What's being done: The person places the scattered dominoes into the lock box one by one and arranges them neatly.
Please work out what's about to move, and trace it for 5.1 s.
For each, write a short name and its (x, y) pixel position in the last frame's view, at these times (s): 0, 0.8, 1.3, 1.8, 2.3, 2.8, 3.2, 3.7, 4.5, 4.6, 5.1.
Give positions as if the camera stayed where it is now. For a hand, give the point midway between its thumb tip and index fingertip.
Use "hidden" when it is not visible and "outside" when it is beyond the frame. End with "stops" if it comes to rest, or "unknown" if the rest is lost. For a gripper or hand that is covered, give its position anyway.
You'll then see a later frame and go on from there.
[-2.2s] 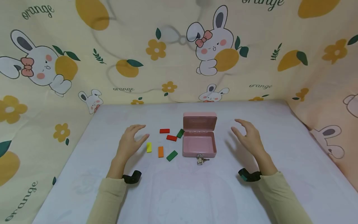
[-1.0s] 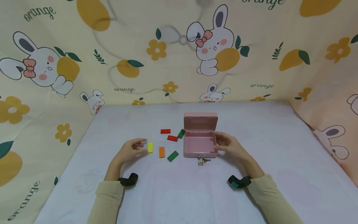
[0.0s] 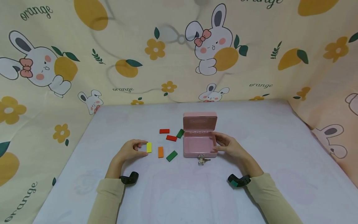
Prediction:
yellow domino: (149, 147) (149, 145) (153, 142) (159, 140) (166, 138) (173, 138) (176, 137) (181, 135) (189, 137) (190, 137) (193, 137)
left hand: (151, 148) (151, 145) (155, 143) (161, 141) (168, 139) (175, 138) (178, 138) (182, 136) (191, 138) (192, 138) (195, 138)

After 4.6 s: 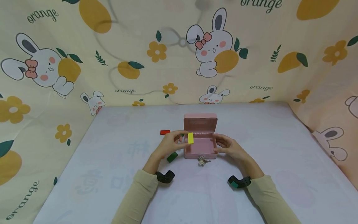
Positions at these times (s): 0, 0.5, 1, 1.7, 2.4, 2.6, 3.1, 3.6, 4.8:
yellow domino: (191, 138) (194, 138) (197, 139) (205, 142) (210, 143) stops
left hand: (192, 139) (195, 139) (198, 140) (207, 143) (212, 144) stops

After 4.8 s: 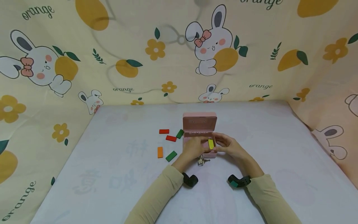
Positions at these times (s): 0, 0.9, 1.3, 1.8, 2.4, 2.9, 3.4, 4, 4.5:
left hand: (214, 144) (209, 142) (205, 143) (198, 145) (188, 151) (179, 155) (173, 152) (165, 151) (162, 152)

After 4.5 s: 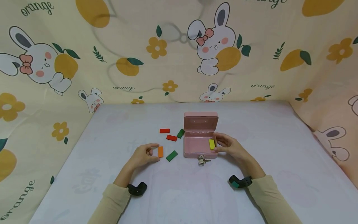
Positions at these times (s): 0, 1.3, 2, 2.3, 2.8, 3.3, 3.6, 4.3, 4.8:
orange domino: (161, 152) (162, 150) (172, 146) (175, 144) (183, 143) (189, 141) (193, 141) (201, 142) (206, 144)
left hand: (163, 152) (164, 151) (175, 146) (179, 145) (185, 143) (192, 142) (195, 142) (204, 143) (209, 144)

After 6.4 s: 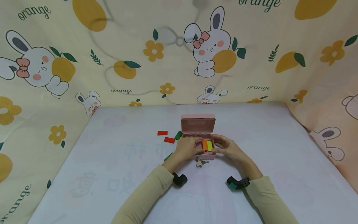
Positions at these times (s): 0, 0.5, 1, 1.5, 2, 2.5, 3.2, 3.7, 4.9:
left hand: (208, 145) (207, 145) (208, 146) (208, 146) (208, 146) (208, 144) (203, 143) (200, 144) (189, 147)

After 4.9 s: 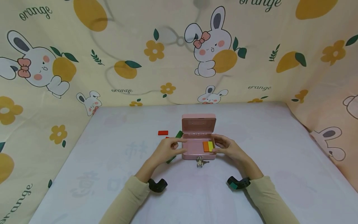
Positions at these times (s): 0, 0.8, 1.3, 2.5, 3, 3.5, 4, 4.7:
green domino: (171, 160) (171, 160) (171, 160) (171, 158) (171, 158) (171, 158) (172, 156) (174, 152)
left hand: (190, 146) (182, 150) (177, 156) (174, 158) (174, 159) (174, 158) (174, 157) (177, 152)

